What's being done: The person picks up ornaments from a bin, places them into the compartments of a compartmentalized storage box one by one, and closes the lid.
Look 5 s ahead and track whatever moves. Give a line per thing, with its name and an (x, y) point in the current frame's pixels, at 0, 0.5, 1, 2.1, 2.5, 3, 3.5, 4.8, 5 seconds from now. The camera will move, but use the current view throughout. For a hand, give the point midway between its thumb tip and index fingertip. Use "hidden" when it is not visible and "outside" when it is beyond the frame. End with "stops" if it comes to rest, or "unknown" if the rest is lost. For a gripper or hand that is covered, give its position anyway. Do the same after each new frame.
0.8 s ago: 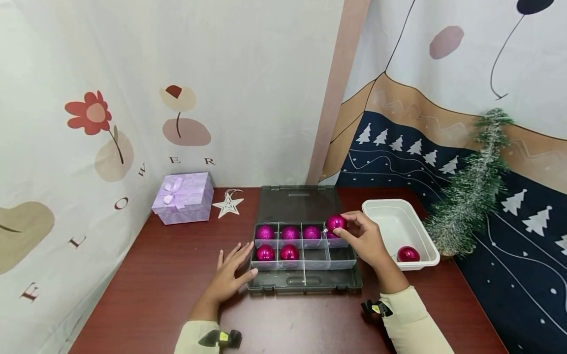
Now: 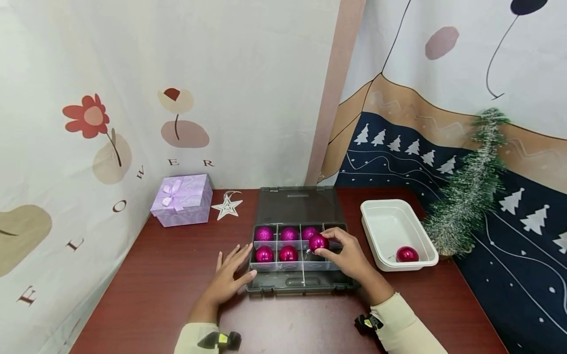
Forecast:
right hand: (310, 246) (309, 252) (308, 253) (318, 251) (341, 241) (366, 234) (380, 232) (387, 245) (386, 244)

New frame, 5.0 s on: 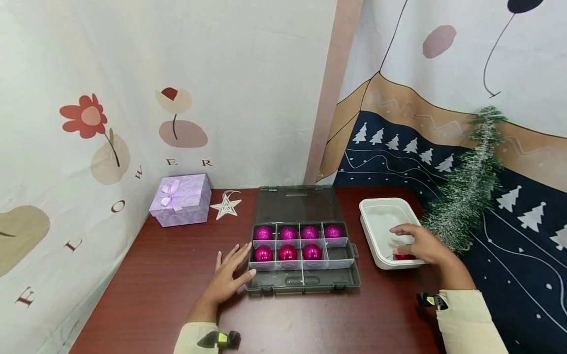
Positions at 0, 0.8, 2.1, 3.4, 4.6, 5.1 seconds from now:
shiny magenta ball ornament: (403, 255) (395, 249) (393, 232) (372, 228) (342, 243) (341, 245)
right hand: (385, 242) (381, 244) (383, 233) (363, 228) (334, 242) (334, 244)

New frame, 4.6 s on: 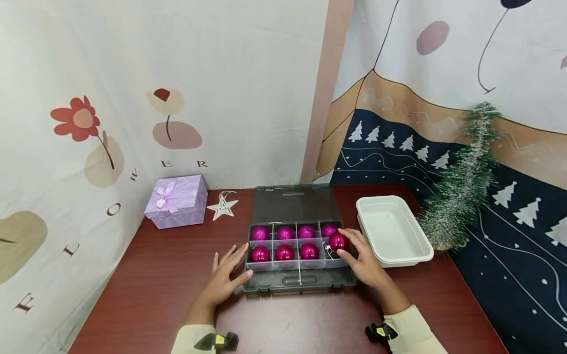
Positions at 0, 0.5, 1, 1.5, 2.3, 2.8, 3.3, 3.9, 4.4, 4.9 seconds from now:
right hand: (331, 241) (331, 243) (331, 246) (329, 248) (332, 241) (334, 227) stops

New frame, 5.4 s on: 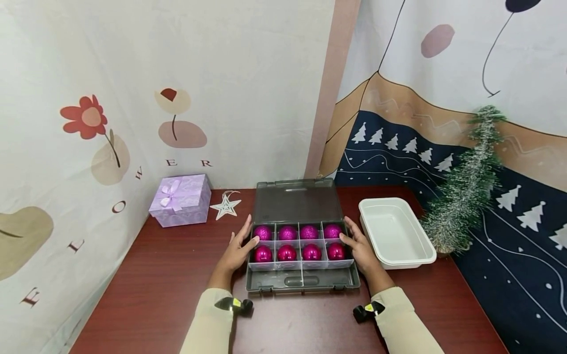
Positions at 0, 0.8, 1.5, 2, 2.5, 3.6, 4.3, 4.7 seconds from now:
gray compartment storage box with hinged lid: (300, 237) (299, 231) (298, 228) (299, 227) (298, 229) (299, 236) (300, 250) (300, 250)
left hand: (246, 227) (245, 227) (246, 224) (247, 224) (246, 222) (243, 216) (238, 237) (242, 251)
right hand: (336, 226) (335, 225) (334, 222) (334, 222) (333, 219) (337, 210) (344, 229) (344, 244)

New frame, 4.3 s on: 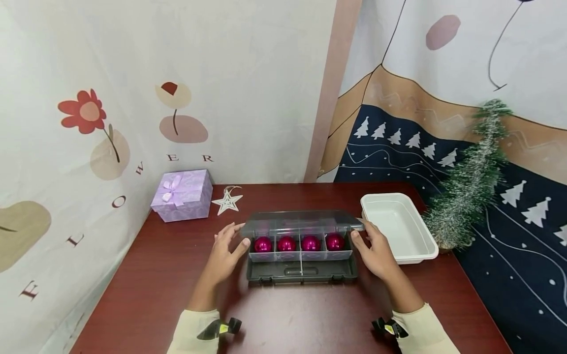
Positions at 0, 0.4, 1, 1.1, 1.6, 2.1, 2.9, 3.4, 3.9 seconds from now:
left hand: (239, 233) (243, 247) (247, 263) (248, 264) (253, 271) (255, 276) stops
right hand: (346, 225) (345, 240) (339, 265) (339, 266) (338, 273) (337, 275) (335, 276) stops

